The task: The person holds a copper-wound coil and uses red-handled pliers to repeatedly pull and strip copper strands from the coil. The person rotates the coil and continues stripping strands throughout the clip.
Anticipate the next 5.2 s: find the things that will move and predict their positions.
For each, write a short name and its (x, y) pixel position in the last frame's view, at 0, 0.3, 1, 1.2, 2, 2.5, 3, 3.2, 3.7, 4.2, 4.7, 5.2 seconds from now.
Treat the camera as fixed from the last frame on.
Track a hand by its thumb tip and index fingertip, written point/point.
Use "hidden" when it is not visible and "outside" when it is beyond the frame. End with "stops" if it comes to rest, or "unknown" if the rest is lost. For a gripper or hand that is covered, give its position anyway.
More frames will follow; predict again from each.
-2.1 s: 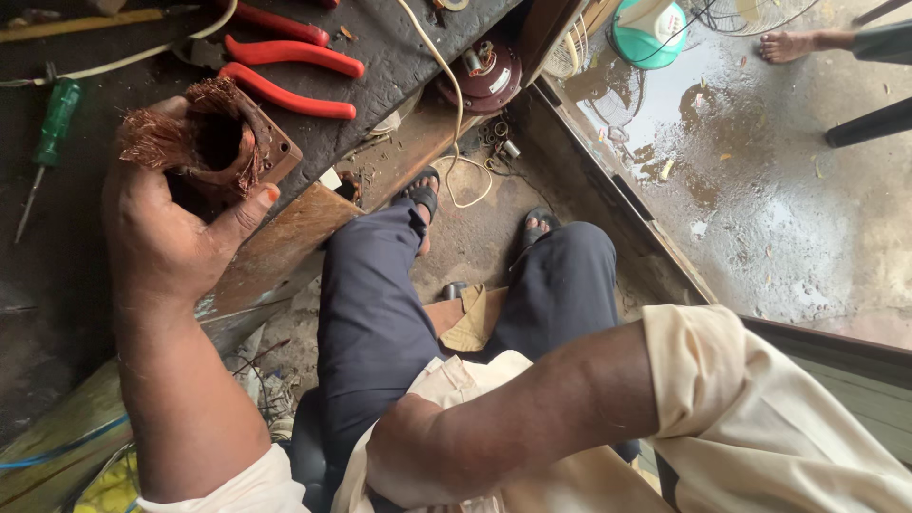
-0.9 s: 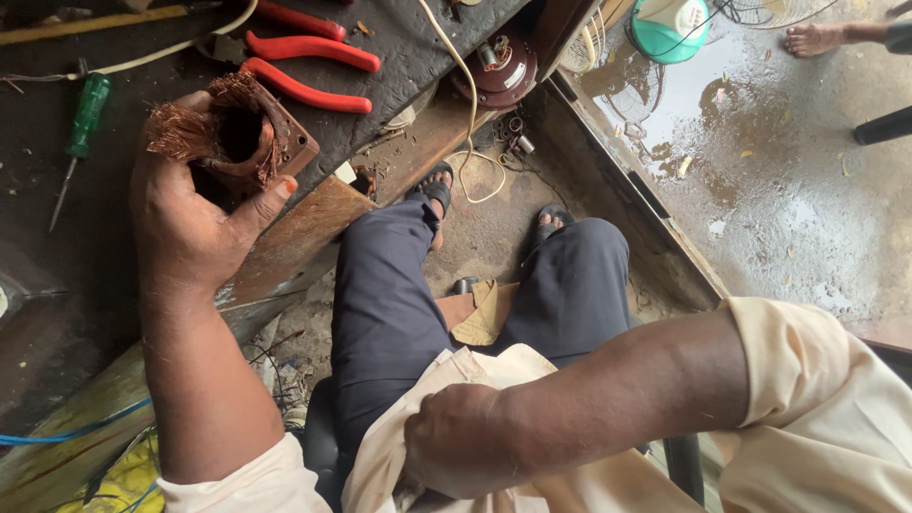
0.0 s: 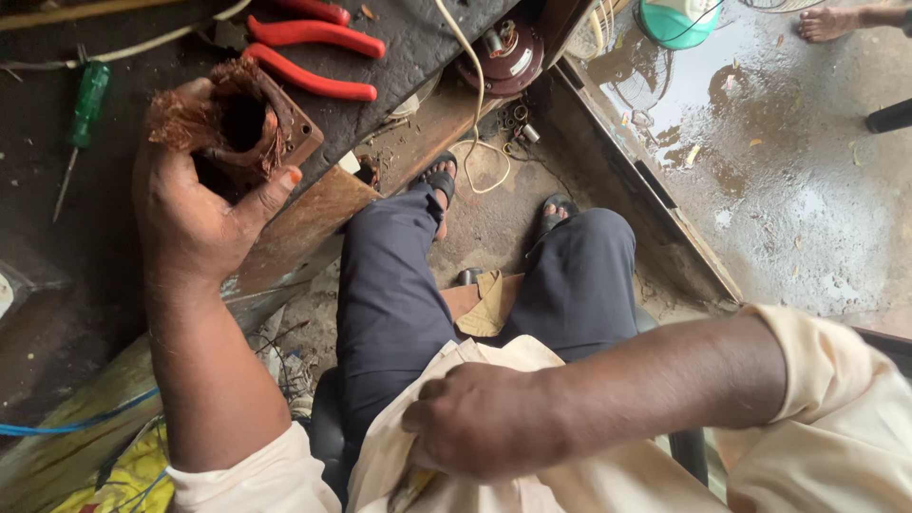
copper-wound motor coil: (242, 124) (245, 123) (245, 116) (244, 114) (246, 109) (256, 106) (247, 98) (228, 106) (189, 113) (192, 102) (187, 107) (201, 109)
left hand: (303, 176)/(214, 99) (301, 171)/(211, 100) (305, 163)/(244, 98) (302, 163)/(235, 91) (306, 157)/(245, 96) (312, 156)/(244, 86) (302, 148)/(224, 72) (286, 153)/(206, 77) (251, 154)/(171, 86) (259, 152)/(167, 75) (249, 151)/(144, 80) (271, 155)/(144, 73)
right hand: (451, 464)/(448, 460) (503, 301)/(482, 295) (574, 123)/(560, 91) (579, 120)/(562, 89) (621, 49)/(613, 49) outside (536, 179)/(517, 157) (469, 347)/(419, 346) outside/(406, 503) (416, 453)/(397, 442) (438, 357)/(424, 338) (368, 148)/(351, 102)

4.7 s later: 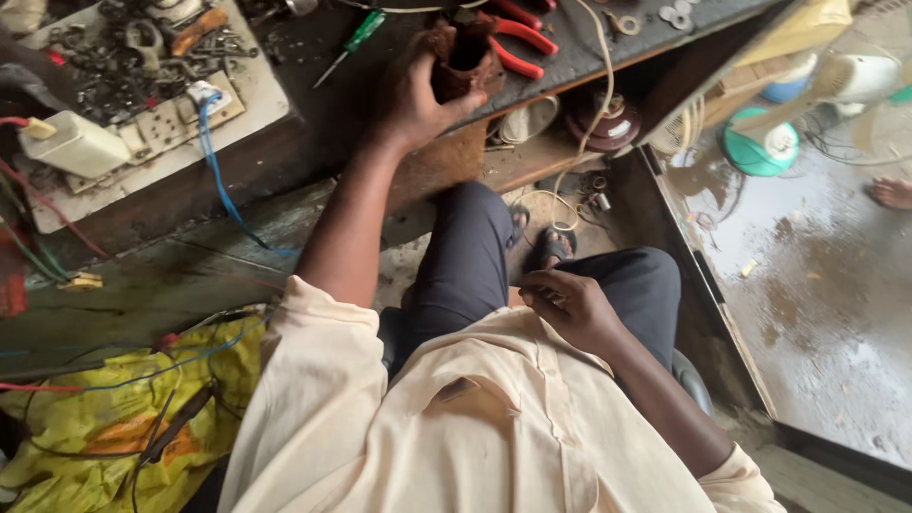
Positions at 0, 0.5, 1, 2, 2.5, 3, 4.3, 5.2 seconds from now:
copper-wound motor coil: (465, 57) (474, 60) (486, 72) hidden hidden (493, 89) (494, 85) (493, 78)
red-handled cutting pliers: (510, 43) (510, 43) (530, 61) (525, 250) (523, 243) (531, 180) (532, 148) (517, 153)
left hand: (480, 97)/(453, 34) (494, 103)/(460, 29) (501, 110)/(463, 37) unknown
right hand: (531, 299)/(523, 282) (548, 124)/(556, 89) (529, 83)/(536, 34) (525, 271)/(516, 256) (525, 261)/(516, 250) (534, 204)/(526, 188) (549, 165)/(536, 158) (514, 184)/(507, 185)

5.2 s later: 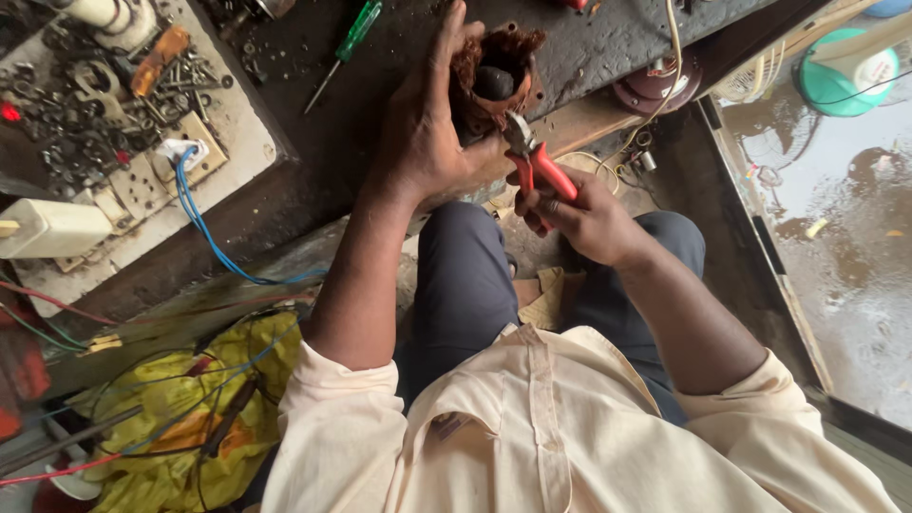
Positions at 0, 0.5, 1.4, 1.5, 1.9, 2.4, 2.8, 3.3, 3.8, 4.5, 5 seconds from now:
left hand: (517, 133)/(450, 14) (527, 68)/outside (508, 37)/(503, 28) (511, 35)/(506, 27) (517, 35)/(517, 25) (505, 42)/(500, 48) (492, 35)/(497, 11) (478, 38)/(490, 20) (477, 42)/(489, 28) (487, 39)/(495, 27) (490, 35)/(498, 22)
right hand: (527, 202)/(520, 200) (533, 185)/(528, 207) (522, 197)/(517, 186) (521, 198)/(518, 188) (520, 193)/(514, 175) (523, 193)/(507, 179) (521, 191)/(506, 176) (527, 181)/(507, 175) (521, 188)/(517, 197) (530, 189)/(520, 187) (534, 188)/(524, 189)

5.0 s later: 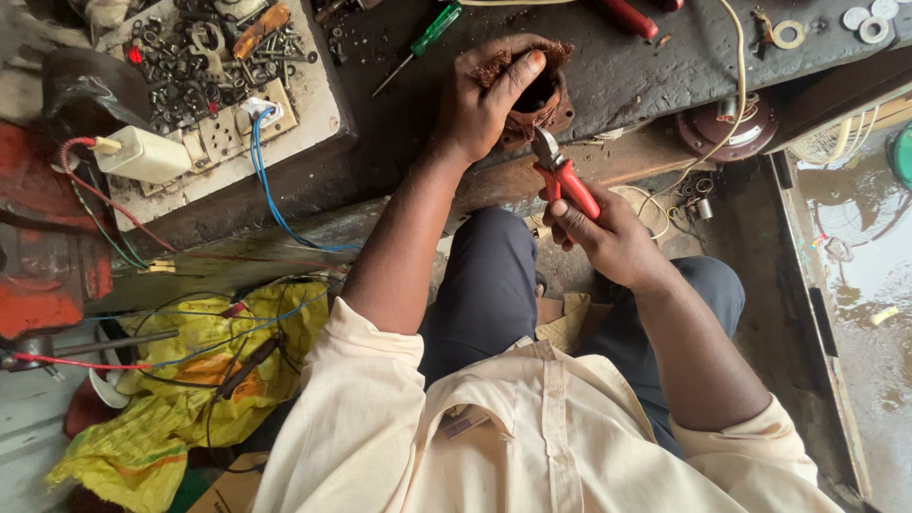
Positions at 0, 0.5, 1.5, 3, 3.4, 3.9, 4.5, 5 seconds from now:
copper-wound motor coil: (533, 90) (536, 93) (535, 95) (530, 101) (533, 101) (534, 102) (535, 108) (536, 113)
red-handled cutting pliers: (559, 172) (559, 176) (547, 179) (551, 187) (549, 186) (552, 195) (546, 193) (555, 198)
left hand: (535, 58)/(546, 47) (538, 59)/(549, 50) (537, 61)/(548, 54) (537, 68)/(549, 58) (540, 66)/(549, 58) (541, 71)/(552, 64) (541, 75)/(552, 67) (548, 83)/(561, 74)
right hand: (555, 207)/(547, 207) (549, 210)/(548, 207) (537, 204)/(533, 195) (532, 218)/(528, 206) (531, 213)/(526, 195) (534, 223)/(531, 208) (529, 224)/(536, 222) (542, 231)/(539, 227)

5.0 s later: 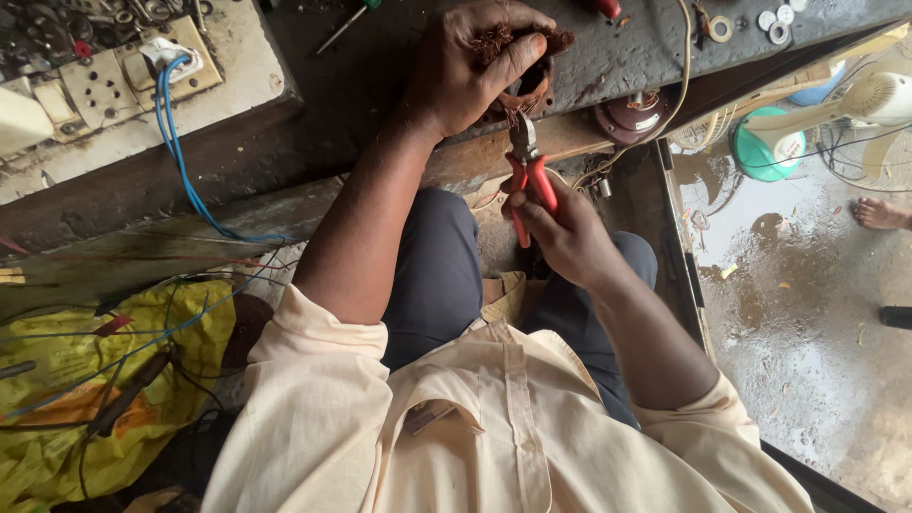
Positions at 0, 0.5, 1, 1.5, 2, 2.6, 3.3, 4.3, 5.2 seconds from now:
copper-wound motor coil: (520, 71) (518, 67) (516, 62) (516, 62) (515, 64) (517, 66) (512, 63) (507, 52) (509, 60)
red-handled cutting pliers: (529, 165) (515, 160) (514, 153) (515, 161) (522, 156) (513, 161) (513, 158) (500, 137) (559, 104)
left hand: (536, 38)/(547, 30) (530, 27)/(537, 26) (526, 30)/(529, 22) (525, 25)/(533, 20) (525, 27)/(533, 24) (529, 24)/(529, 27) (523, 27)/(531, 27) (517, 22)/(531, 21) (522, 22)/(535, 19)
right hand: (518, 199)/(510, 196) (494, 184)/(492, 169) (493, 173)/(494, 152) (501, 197)/(501, 185) (512, 190)/(503, 181) (493, 188)/(486, 172) (494, 183)/(497, 163) (504, 131)/(518, 84) (536, 101)/(563, 70)

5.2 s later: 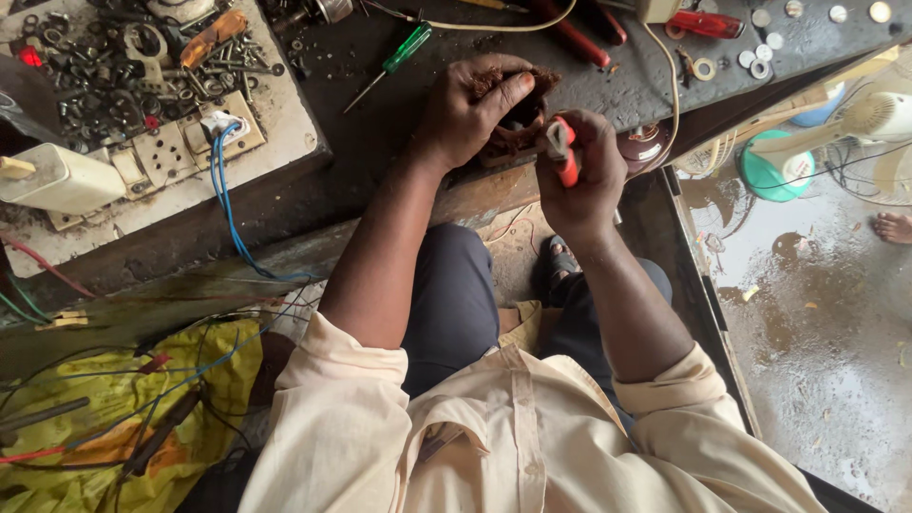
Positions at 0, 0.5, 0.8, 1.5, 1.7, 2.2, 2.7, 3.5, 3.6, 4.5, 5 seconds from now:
copper-wound motor coil: (516, 111) (514, 103) (515, 105) (517, 111) (516, 112) (514, 113) (510, 118) (517, 125) (519, 129) (520, 130) (520, 137)
red-handled cutting pliers: (563, 147) (584, 197) (536, 216) (489, 244) (479, 245) (543, 292) (565, 280) (532, 203) (532, 205) (537, 204) (539, 209)
left hand: (526, 80)/(536, 76) (525, 71)/(531, 67) (528, 73)/(537, 70) (528, 79)/(534, 78) (527, 80)/(533, 80) (528, 83)/(534, 80) (518, 86)/(519, 74) (530, 106)/(535, 90) (531, 106)/(536, 91) (533, 110)/(537, 94) (536, 114)/(539, 100)
right hand: (542, 144)/(564, 118) (542, 190)/(572, 165) (512, 205)/(528, 185) (473, 242)/(487, 210) (475, 246)/(483, 212) (530, 311)/(539, 292) (545, 303)/(548, 290) (530, 239)/(522, 220) (530, 238)/(523, 218) (546, 237)/(534, 222) (551, 232)/(539, 219)

